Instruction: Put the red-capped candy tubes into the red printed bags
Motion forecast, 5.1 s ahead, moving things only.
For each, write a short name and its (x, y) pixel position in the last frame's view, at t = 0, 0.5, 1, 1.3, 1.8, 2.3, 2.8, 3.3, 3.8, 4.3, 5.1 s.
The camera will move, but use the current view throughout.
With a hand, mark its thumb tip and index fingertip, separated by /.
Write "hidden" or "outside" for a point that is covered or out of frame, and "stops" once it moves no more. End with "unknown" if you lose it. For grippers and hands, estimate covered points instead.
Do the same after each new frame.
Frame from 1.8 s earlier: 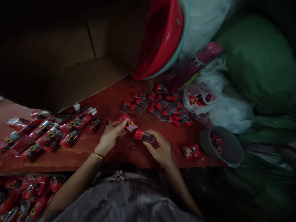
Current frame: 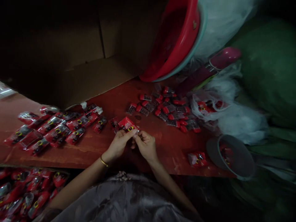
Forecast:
red printed bag: hidden (125, 130) (131, 127) (133, 127) (135, 123) (133, 127) (133, 125) (136, 128) (136, 127) (133, 126) (126, 124)
red-capped candy tube: (142, 110) (142, 114) (150, 128) (150, 128) (153, 129) (153, 129) (154, 129) (145, 143) (144, 141) (140, 136) (133, 134)
left hand: (137, 130)/(137, 137) (74, 112)/(88, 111) (132, 130)/(133, 123) (133, 129)/(134, 125) (136, 128)/(134, 117) (136, 129)/(133, 127) (135, 123)/(130, 126) (139, 127)/(135, 131) (143, 134)/(140, 131) (143, 130)/(140, 134) (135, 123)/(134, 125)
right hand: (132, 134)/(133, 139) (142, 117)/(140, 112) (148, 132)/(147, 127) (144, 133)/(143, 129) (140, 128)/(136, 130) (138, 130)/(134, 131) (156, 134)/(154, 129) (151, 143)/(144, 142) (150, 141)/(144, 139) (145, 136)/(142, 134) (138, 135)/(137, 136)

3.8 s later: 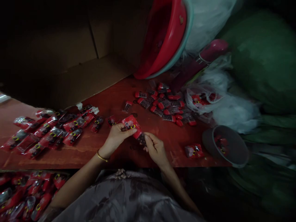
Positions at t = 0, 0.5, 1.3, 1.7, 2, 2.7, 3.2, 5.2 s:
red printed bag: (131, 124) (129, 124) (122, 122) (126, 120) (122, 121) (125, 118) (118, 124) hidden
red-capped candy tube: (140, 137) (136, 132) (128, 131) (130, 130) (128, 129) (128, 127) hidden hidden
pile of filled red bags: (52, 131) (52, 131) (52, 131) (52, 131) (52, 131) (52, 131) (52, 131) (44, 143)
left hand: (138, 129)/(136, 127) (138, 126)/(136, 130) (130, 120)/(129, 122) (133, 122)/(135, 125) (130, 121)/(133, 124) (128, 123)/(134, 128) (124, 126)/(127, 135) (38, 117)/(39, 112)
right hand: (146, 136)/(140, 135) (141, 131)/(138, 130) (134, 131)/(133, 133) (135, 130)/(135, 131) (134, 128)/(133, 128) (134, 128)/(133, 129) (125, 127)/(128, 130) (58, 159)/(60, 127)

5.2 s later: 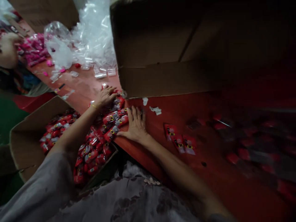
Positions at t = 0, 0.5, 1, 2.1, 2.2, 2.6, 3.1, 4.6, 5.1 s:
pile of filled red bags: (113, 115) (81, 132) hidden hidden hidden hidden hidden hidden hidden
red printed bag: (189, 145) (189, 145) (189, 145) (192, 148) (196, 146) (205, 141) (199, 143) (207, 147) (215, 144)
red-capped candy tube: hidden hidden hidden (223, 154) (232, 156) (232, 156) (232, 156) (224, 172) (228, 167)
right hand: (117, 133)/(128, 109) (80, 160)/(82, 134) (164, 125)/(164, 119) (209, 157)/(208, 149) (212, 157)/(210, 148) (219, 154)/(207, 155) (220, 153)/(206, 150) (218, 172)/(214, 170) (221, 167)/(213, 164)

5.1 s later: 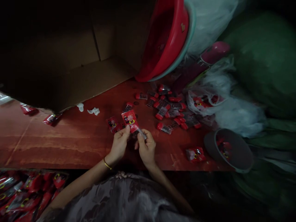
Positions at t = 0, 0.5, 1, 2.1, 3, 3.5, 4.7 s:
red printed bag: (130, 121) (126, 122) (128, 121) (53, 147) stops
red-capped candy tube: (140, 132) (136, 131) (132, 130) hidden hidden hidden hidden
red printed bag: hidden hidden hidden (127, 126) (134, 124) (131, 122) (135, 119)
red-capped candy tube: (165, 128) (165, 128) (165, 128) (154, 129) (157, 130) (157, 129) (145, 131)
left hand: (130, 126)/(133, 136) (133, 125)/(133, 130) (135, 126)/(136, 133) (130, 130)/(130, 125) (135, 129)/(133, 123) (134, 122)/(129, 125) (140, 132)/(138, 129)
right hand: (138, 133)/(137, 134) (135, 132)/(135, 132) (136, 131)/(132, 132) (148, 130)/(151, 125) (141, 125)/(138, 132) (153, 128)/(154, 123) (142, 132)/(142, 131)

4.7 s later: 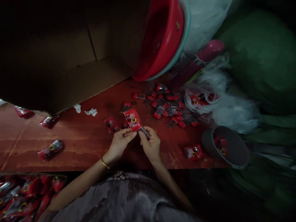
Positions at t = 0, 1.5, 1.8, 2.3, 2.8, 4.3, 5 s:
red printed bag: (133, 119) (122, 120) (119, 121) (120, 117) (121, 118) (146, 128) (146, 130)
red-capped candy tube: (143, 131) (133, 128) (128, 131) (126, 127) (126, 127) hidden hidden
left hand: (138, 132)/(136, 129) (131, 124)/(131, 123) (133, 125)/(134, 125) (128, 124)/(132, 123) (128, 125)/(131, 127) (144, 135)/(146, 130) (142, 134)/(145, 132)
right hand: (140, 132)/(140, 131) (135, 131)/(136, 131) (131, 132)/(131, 134) (130, 129)/(130, 130) (132, 129)/(132, 130) (149, 134)/(147, 135) (143, 134)/(143, 131)

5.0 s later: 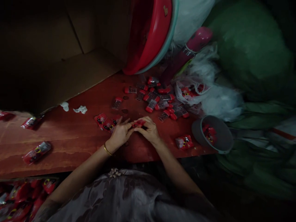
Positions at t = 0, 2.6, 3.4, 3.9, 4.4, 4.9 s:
red printed bag: hidden (119, 123) (116, 125) (120, 121) (123, 122) (121, 116)
red-capped candy tube: (117, 103) (117, 103) (117, 103) (117, 103) (117, 103) (136, 113)
left hand: (135, 129)/(137, 126) (73, 134)/(72, 128) (111, 125)/(113, 121) (119, 120)/(121, 122) (123, 122)/(123, 122) (120, 113)/(119, 115)
right hand: (135, 129)/(135, 125) (114, 109)/(113, 102) (121, 127)/(117, 125) (125, 127)/(124, 119) (127, 124)/(128, 132) (132, 114)/(138, 114)

